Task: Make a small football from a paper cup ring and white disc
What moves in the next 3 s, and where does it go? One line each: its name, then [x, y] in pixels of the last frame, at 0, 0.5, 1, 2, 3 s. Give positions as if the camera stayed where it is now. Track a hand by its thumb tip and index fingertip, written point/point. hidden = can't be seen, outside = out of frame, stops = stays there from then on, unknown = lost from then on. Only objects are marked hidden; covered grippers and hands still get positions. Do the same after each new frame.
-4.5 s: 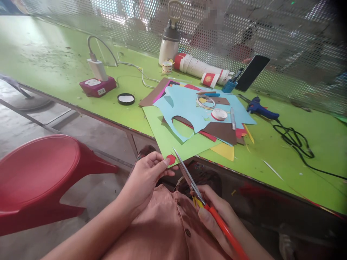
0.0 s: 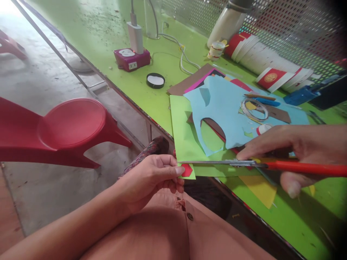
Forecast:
red paper hexagon on green backing: [187, 170] [182, 176] [229, 128] [285, 156] [262, 157]
light green paper sheet: [187, 141] [209, 155] stops
left hand: [194, 170]/[184, 176] [188, 174]/[177, 182] [237, 132]/[210, 136] [291, 161]/[275, 155] [254, 157]/[257, 161]

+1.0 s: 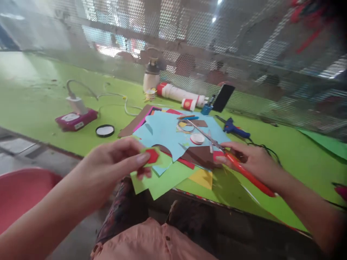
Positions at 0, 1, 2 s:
red paper hexagon on green backing: [151, 156] [205, 152] [200, 157]
left hand: [153, 158]/[144, 165] [208, 153]/[201, 153] [193, 160]/[198, 161]

